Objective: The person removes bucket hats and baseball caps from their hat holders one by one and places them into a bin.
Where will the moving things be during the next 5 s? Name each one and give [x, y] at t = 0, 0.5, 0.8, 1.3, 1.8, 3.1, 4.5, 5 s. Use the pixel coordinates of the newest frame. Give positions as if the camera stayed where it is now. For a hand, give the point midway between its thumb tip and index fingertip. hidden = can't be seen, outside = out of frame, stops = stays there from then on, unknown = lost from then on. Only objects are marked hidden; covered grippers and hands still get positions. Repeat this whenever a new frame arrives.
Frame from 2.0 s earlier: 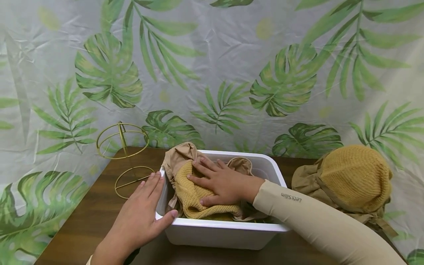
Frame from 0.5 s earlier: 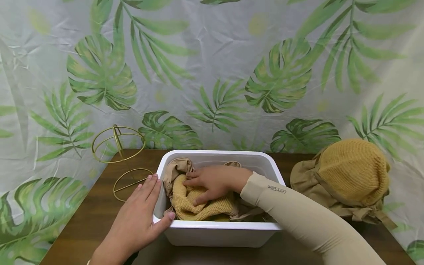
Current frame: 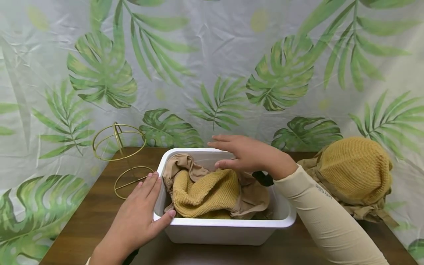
yellow knit bucket hat with khaki brim: [350, 177] [350, 177] [350, 177] [350, 177] [350, 177] [352, 181] [355, 176] [366, 166]
right hand: [215, 155] [278, 143] [329, 142] [379, 141] [370, 143] [373, 144] [384, 134] [402, 118]

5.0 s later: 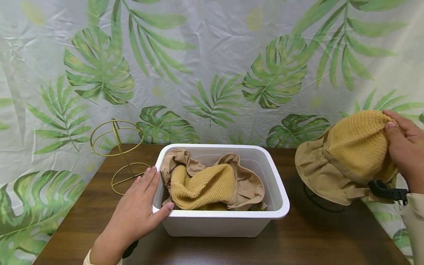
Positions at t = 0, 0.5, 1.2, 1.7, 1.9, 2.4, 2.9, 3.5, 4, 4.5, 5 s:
yellow knit bucket hat with khaki brim: [349, 155] [335, 135] [308, 126] [288, 128] [279, 133] [270, 135] [256, 141] [238, 155] [227, 161] [221, 166] [220, 168]
right hand: [388, 115] [369, 89] [326, 79] [296, 86] [284, 93] [268, 101] [254, 113] [234, 132] [226, 146] [219, 157] [217, 156]

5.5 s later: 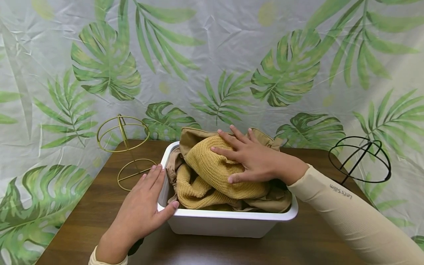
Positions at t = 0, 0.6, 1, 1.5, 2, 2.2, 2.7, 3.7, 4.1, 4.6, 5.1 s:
yellow knit bucket hat with khaki brim: [227, 169] [225, 173] [224, 175] [223, 179] [221, 182] [222, 182] [220, 187] [223, 182] stops
right hand: [222, 163] [217, 169] [215, 174] unknown

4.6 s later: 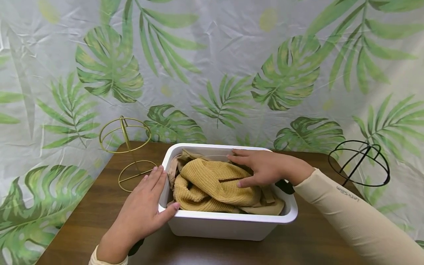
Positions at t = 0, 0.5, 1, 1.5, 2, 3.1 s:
right hand: [234, 170] [223, 180] [219, 190] [220, 179] [229, 156] unknown

